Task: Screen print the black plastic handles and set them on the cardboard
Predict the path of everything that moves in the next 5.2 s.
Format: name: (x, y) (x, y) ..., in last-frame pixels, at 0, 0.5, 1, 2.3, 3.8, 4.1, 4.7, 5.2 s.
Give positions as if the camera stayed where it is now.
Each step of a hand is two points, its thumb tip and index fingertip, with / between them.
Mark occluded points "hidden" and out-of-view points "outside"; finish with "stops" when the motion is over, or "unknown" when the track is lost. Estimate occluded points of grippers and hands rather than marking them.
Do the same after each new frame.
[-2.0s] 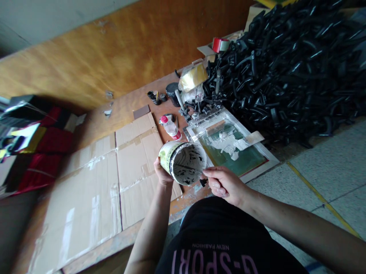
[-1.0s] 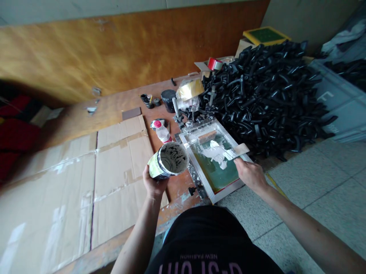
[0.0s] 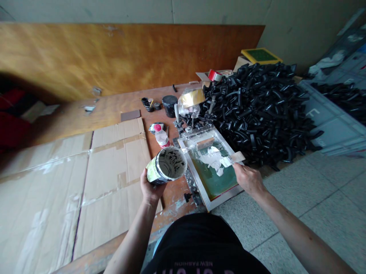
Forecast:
open tub of gray ink: (167, 166) (167, 166) (167, 167) (166, 171) (149, 177) (129, 171) (122, 166) (120, 168)
metal spoon: (225, 158) (226, 158) (225, 156) (231, 155) (104, 171) (115, 161) (106, 145) (105, 147)
left hand: (147, 169)/(154, 163) (147, 170)/(154, 164) (148, 170)/(155, 164) (152, 169)/(161, 162) (133, 179)/(139, 173) (117, 174)/(122, 168) (113, 164)/(121, 163) unknown
right hand: (239, 168)/(236, 172) (240, 167)/(237, 171) (240, 167)/(236, 170) (248, 163)/(247, 166) (147, 157)/(156, 164) (123, 129)/(126, 132) (153, 100)/(159, 94) (161, 105)/(166, 95)

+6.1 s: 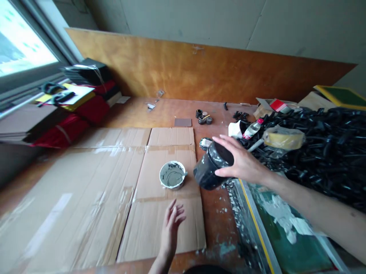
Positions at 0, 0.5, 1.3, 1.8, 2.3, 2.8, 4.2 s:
black ink can with green label: (212, 167) (223, 237) (220, 256) (218, 261) (203, 245) (207, 223) (203, 227)
black can lid with white inside: (222, 155) (242, 225) (233, 245) (226, 258) (207, 246) (210, 220) (209, 221)
large flattened cardboard sheet: (114, 192) (114, 192) (114, 192) (107, 196) (116, 191) (114, 212) (114, 212)
left hand: (173, 209)/(174, 201) (216, 265)/(200, 226) (198, 273)/(202, 240) (182, 242)/(182, 226) (190, 212)/(191, 206) (224, 266)/(203, 219) (196, 272)/(187, 231)
right hand: (217, 170)/(213, 139) outside/(242, 212) outside/(227, 250) outside/(216, 252) outside/(199, 244) (204, 233)/(209, 204) unknown

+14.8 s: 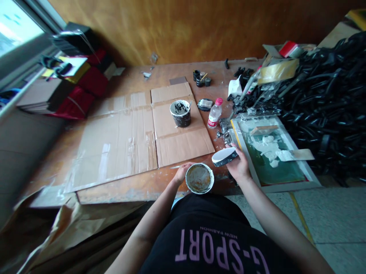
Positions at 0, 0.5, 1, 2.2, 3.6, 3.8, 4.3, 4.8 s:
metal spoon: hidden hidden hidden (187, 105) (188, 107) (189, 104) (201, 111) (211, 133)
black ink can with green label: (200, 180) (199, 179) (199, 180) (167, 147) (168, 133) (171, 132) (180, 132) (200, 142)
black can lid with white inside: (225, 157) (209, 156) stops
left hand: (194, 166)/(198, 168) (190, 167)/(194, 168) (189, 171)/(190, 169) (154, 150)/(171, 142) (160, 141)/(152, 139) (163, 140)/(155, 138) (170, 141)/(165, 135) (185, 150)/(181, 139)
right hand: (236, 150)/(232, 146) (225, 149)/(223, 148) (213, 182)/(207, 172) (188, 100)/(195, 102) (198, 96)/(197, 107) (203, 95)/(204, 105) (222, 98)/(226, 112) (215, 130)/(224, 139)

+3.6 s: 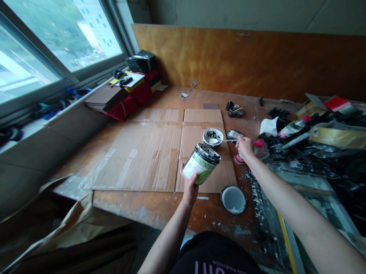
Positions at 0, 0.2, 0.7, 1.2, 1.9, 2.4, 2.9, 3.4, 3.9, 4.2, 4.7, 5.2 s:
metal spoon: (225, 141) (227, 139) (250, 160) (267, 196) (312, 273) outside outside (317, 263) (293, 244) (294, 228) (283, 246) (286, 239)
black ink can with green label: (201, 164) (203, 164) (213, 168) (237, 189) (243, 202) (250, 212) (242, 208) (241, 206) (242, 200) (240, 198) (239, 202) (243, 206)
left hand: (194, 174)/(182, 164) (196, 173)/(185, 163) (204, 176)/(195, 164) (223, 197)/(212, 174) (214, 183)/(231, 186) (221, 186)/(240, 196) (221, 185)/(236, 190) (218, 183)/(231, 185) (222, 184)/(230, 178) (217, 182)/(229, 183) (218, 184)/(229, 185) (222, 187)/(232, 182)
right hand: (238, 134)/(234, 143) (245, 135)/(243, 145) (284, 159)/(283, 172) (277, 198)/(285, 212) outside outside outside outside (315, 241)/(317, 269) (332, 232)/(327, 257) (299, 269)/outside (309, 238)/(308, 261)

